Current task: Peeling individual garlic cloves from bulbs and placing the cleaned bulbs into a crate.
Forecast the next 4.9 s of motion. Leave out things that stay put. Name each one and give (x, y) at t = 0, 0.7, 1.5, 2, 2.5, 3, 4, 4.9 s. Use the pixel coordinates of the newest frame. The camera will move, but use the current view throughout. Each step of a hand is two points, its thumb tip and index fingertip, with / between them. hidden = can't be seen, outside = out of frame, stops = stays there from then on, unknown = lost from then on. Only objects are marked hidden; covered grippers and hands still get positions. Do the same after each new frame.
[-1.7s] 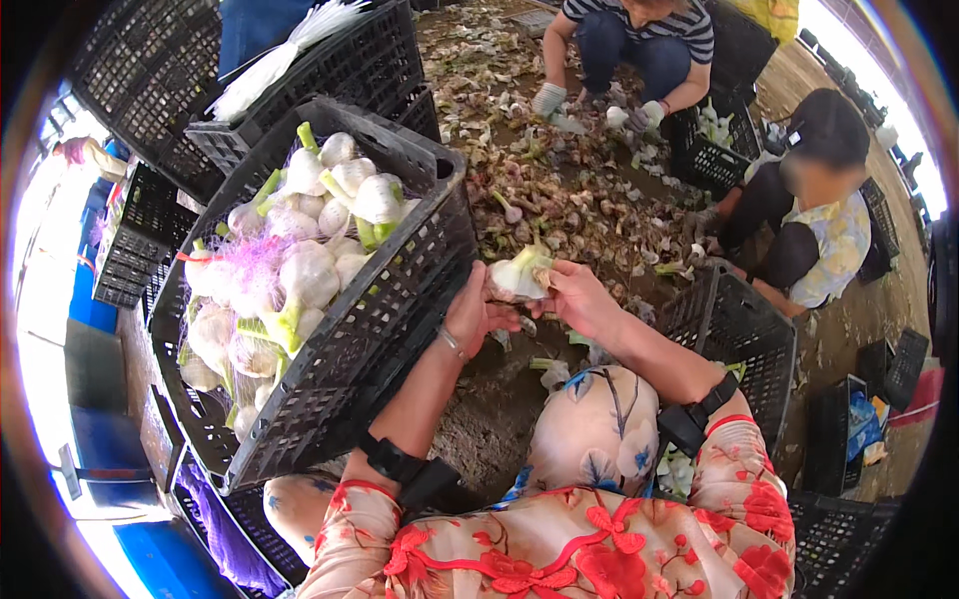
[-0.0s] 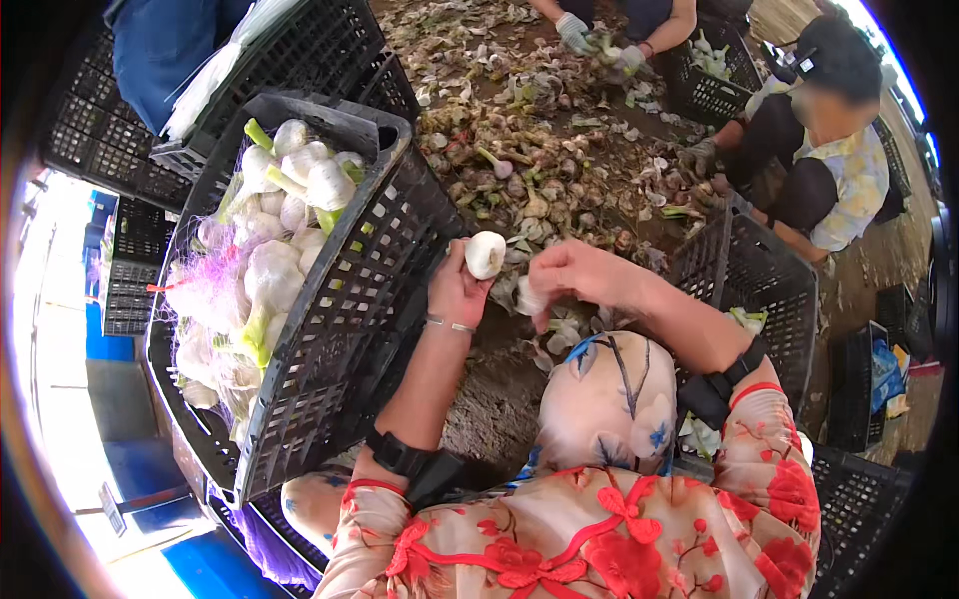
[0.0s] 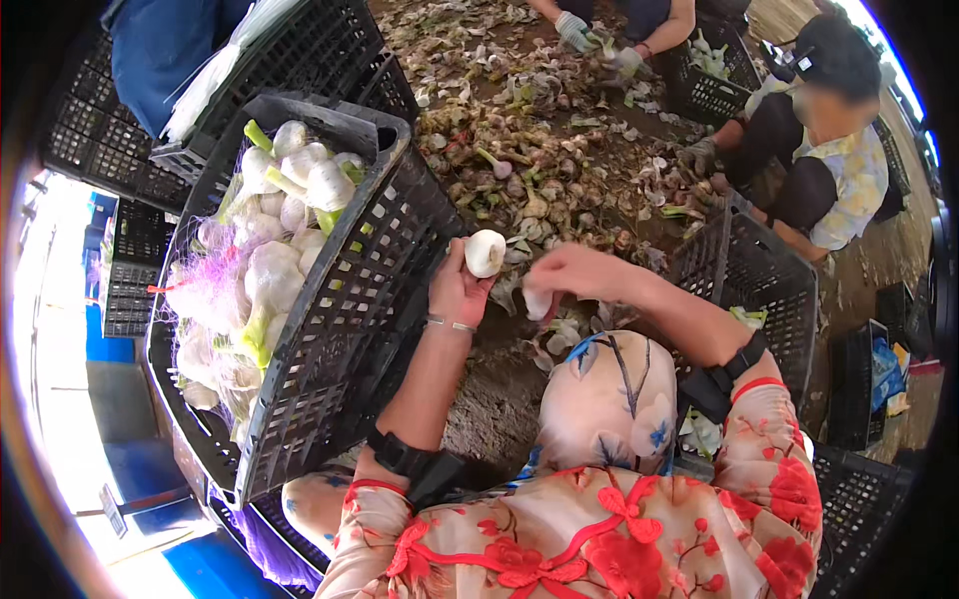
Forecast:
white garlic bulb: (484, 253) (619, 210) hidden hidden hidden hidden hidden hidden
garlic bulb with green stem: hidden hidden hidden (572, 238) (542, 251) (532, 243) (514, 255) (509, 228)
left hand: (450, 239)/(464, 239) (484, 274)/(474, 252) (493, 313)/(491, 300) (502, 296)/(504, 284) (519, 243)/(525, 232) (511, 248)/(508, 226) (486, 240)/(510, 223) (507, 238)/(480, 223)
right hand: (529, 302)/(529, 302) (642, 173)/(622, 178) (566, 236)/(566, 219) (569, 228)/(577, 213) (541, 233)/(543, 237) (535, 238)/(536, 235) (528, 235)/(524, 238) (529, 224)/(536, 229)

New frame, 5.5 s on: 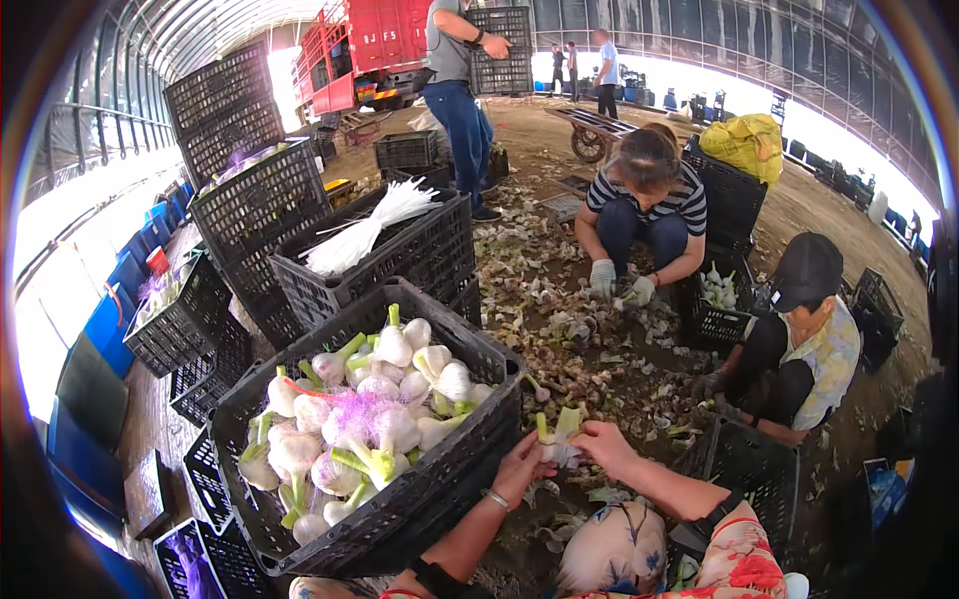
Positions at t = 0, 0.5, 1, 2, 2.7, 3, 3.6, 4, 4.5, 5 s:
garlic bulb with green stem: (553, 451) (556, 461) (552, 424) (545, 437) (620, 454) (728, 284) hidden hidden hidden hidden
left hand: (547, 448)/(550, 435) (548, 454)/(556, 447) (538, 416)/(545, 399) (533, 416)/(541, 403) (516, 494)/(521, 474) (520, 513)/(519, 489) (517, 525)/(517, 506) (510, 526)/(507, 510) (560, 467)/(540, 439) (562, 466)/(554, 444)
right hand: (574, 439)/(570, 442) (584, 444)/(583, 446) (591, 436)/(594, 442) (591, 453)/(588, 447) (619, 445)/(613, 449) (719, 308)/(717, 319) (576, 408)/(569, 391) (570, 415)/(566, 404) (565, 420)/(561, 430) (574, 451)/(576, 458)

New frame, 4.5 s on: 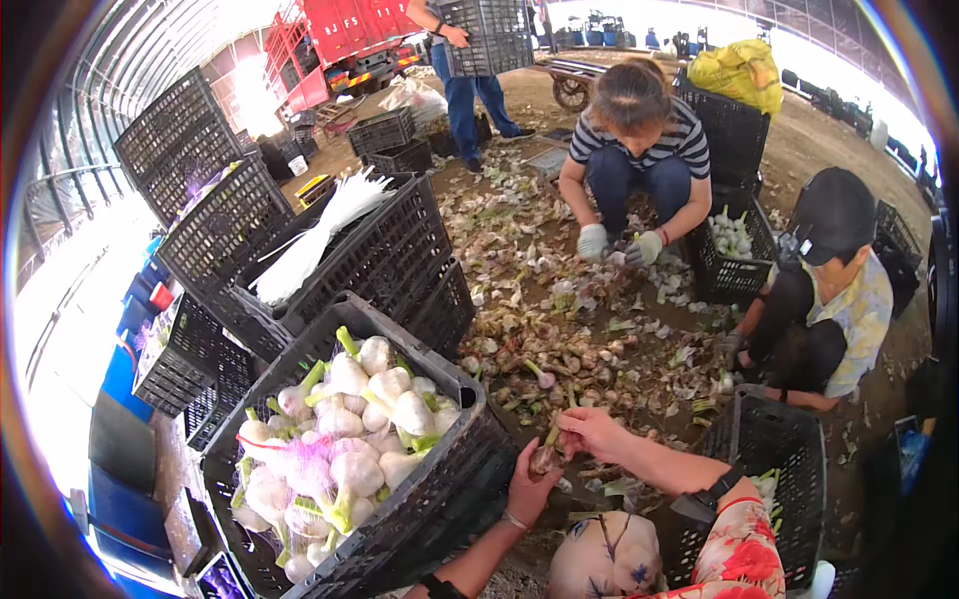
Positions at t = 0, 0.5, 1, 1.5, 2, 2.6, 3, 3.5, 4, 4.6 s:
left hand: (561, 471)/(537, 439) (560, 473)/(551, 447) (559, 472)/(547, 451) (552, 467)/(549, 447) (559, 463)/(556, 446) (553, 460)/(522, 434) (537, 451)/(526, 439) (545, 467)/(548, 444) (538, 446)/(544, 442) (524, 437)/(539, 437)
right hand: (562, 419)/(559, 430) (570, 459)/(573, 466) (564, 451)/(570, 456) (570, 453)/(572, 460) (571, 446)/(574, 450) (558, 436)/(561, 446) (556, 443)/(555, 446) (577, 434)/(569, 437) (599, 469)/(605, 465) (562, 479)/(560, 475)

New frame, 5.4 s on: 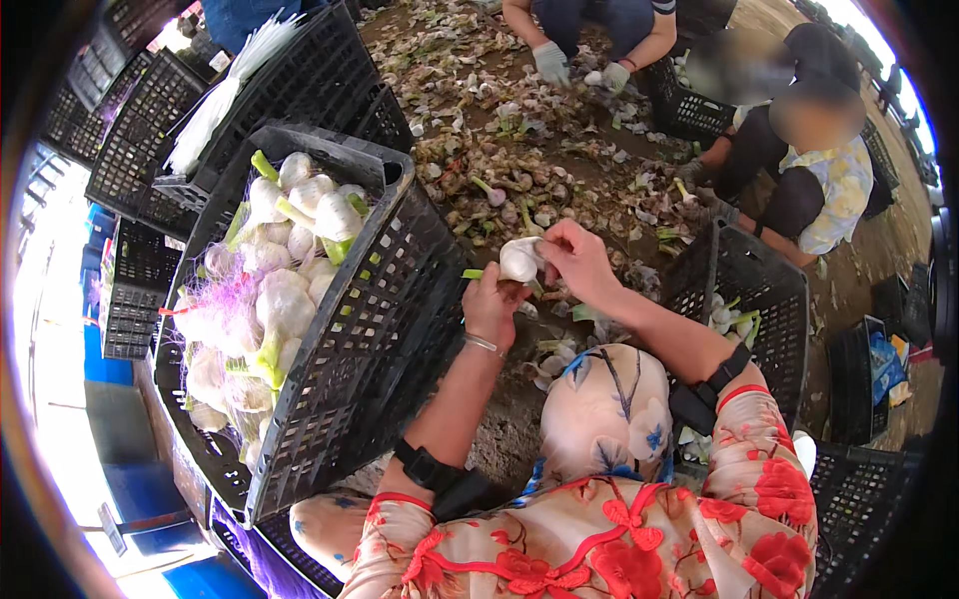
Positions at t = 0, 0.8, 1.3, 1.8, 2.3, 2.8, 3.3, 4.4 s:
garlic bulb with green stem: (518, 261) (496, 273) (530, 284) (709, 77) hidden hidden hidden hidden
garlic bulb with green stem: hidden hidden hidden hidden hidden (603, 262) (521, 264) (528, 266)
left hand: (490, 263)/(507, 263) (479, 256)/(498, 256) (497, 265)/(508, 269) (486, 323)/(488, 314) (500, 361)/(508, 339) (508, 353)/(510, 339) (527, 281)/(518, 260) (517, 266)/(522, 251)
right hand: (538, 254)/(546, 254) (567, 278)/(563, 271) (536, 287)/(520, 278) (703, 106)/(707, 120) (586, 233)/(586, 239) (604, 251)/(602, 233) (537, 261)/(540, 268) (534, 252)/(527, 257)

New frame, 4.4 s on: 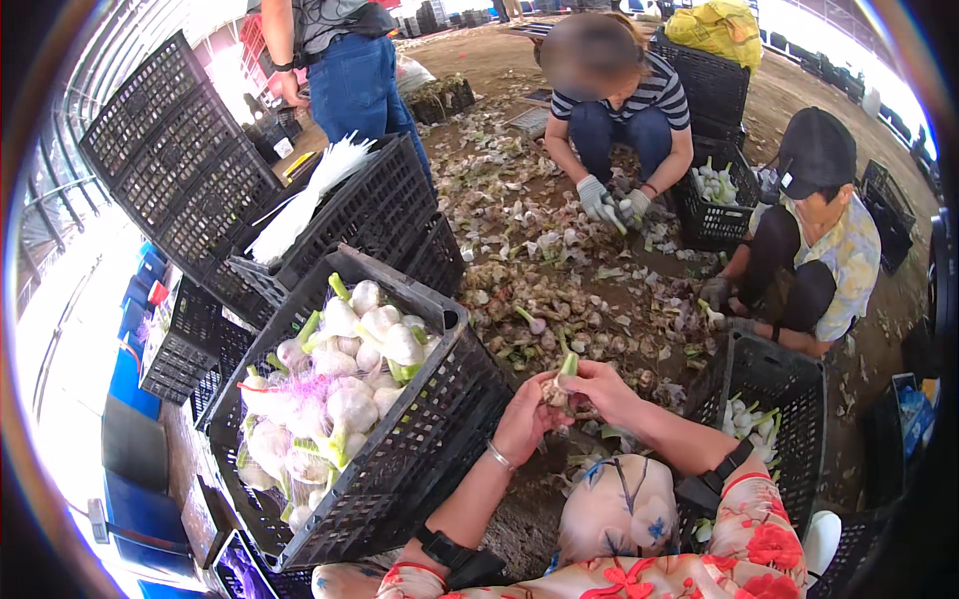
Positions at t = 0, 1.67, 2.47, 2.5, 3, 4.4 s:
garlic bulb with green stem: (557, 389) (542, 384) (552, 412) (550, 413) (554, 414) hidden
left hand: (548, 390)/(553, 377) (523, 378)/(530, 373) (538, 406)/(543, 400) (539, 406)/(543, 400) (549, 408)/(548, 401) (541, 462)/(545, 446)
right hand: (563, 378)/(557, 382) (604, 416)/(600, 396) (561, 421)/(549, 411) (562, 420)/(550, 412) (571, 418)/(548, 405) (675, 355)/(675, 363)

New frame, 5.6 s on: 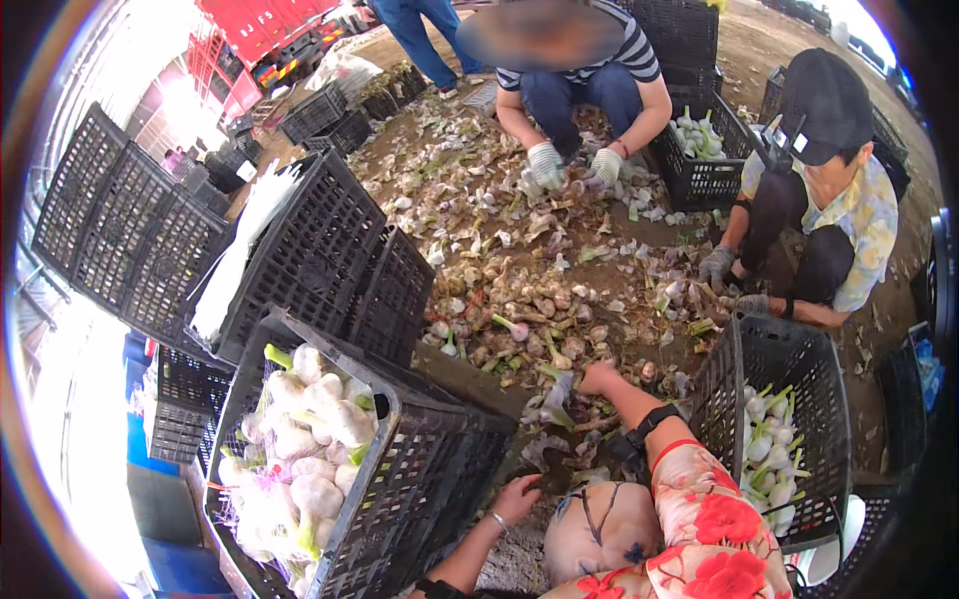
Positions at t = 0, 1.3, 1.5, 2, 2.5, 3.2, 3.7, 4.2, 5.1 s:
garlic bulb with green stem: hidden (528, 427) (526, 428) (517, 429) (523, 415) (530, 410) (519, 397) stops
left hand: (538, 490)/(539, 473) (536, 435)/(517, 411) (539, 435)/(517, 411) (530, 432)/(509, 411) (528, 418)/(516, 397) (503, 404)/(536, 398) (534, 395)/(506, 370) (491, 400)/(524, 394) (527, 403)/(518, 383)
right hand: (585, 388)/(588, 368) (548, 416)/(552, 423) (544, 412)/(552, 418) (536, 415)/(538, 419) (536, 396)/(541, 401) (546, 394)/(546, 388) (540, 382)/(543, 383) (527, 394)/(521, 390) (547, 394)/(541, 387)

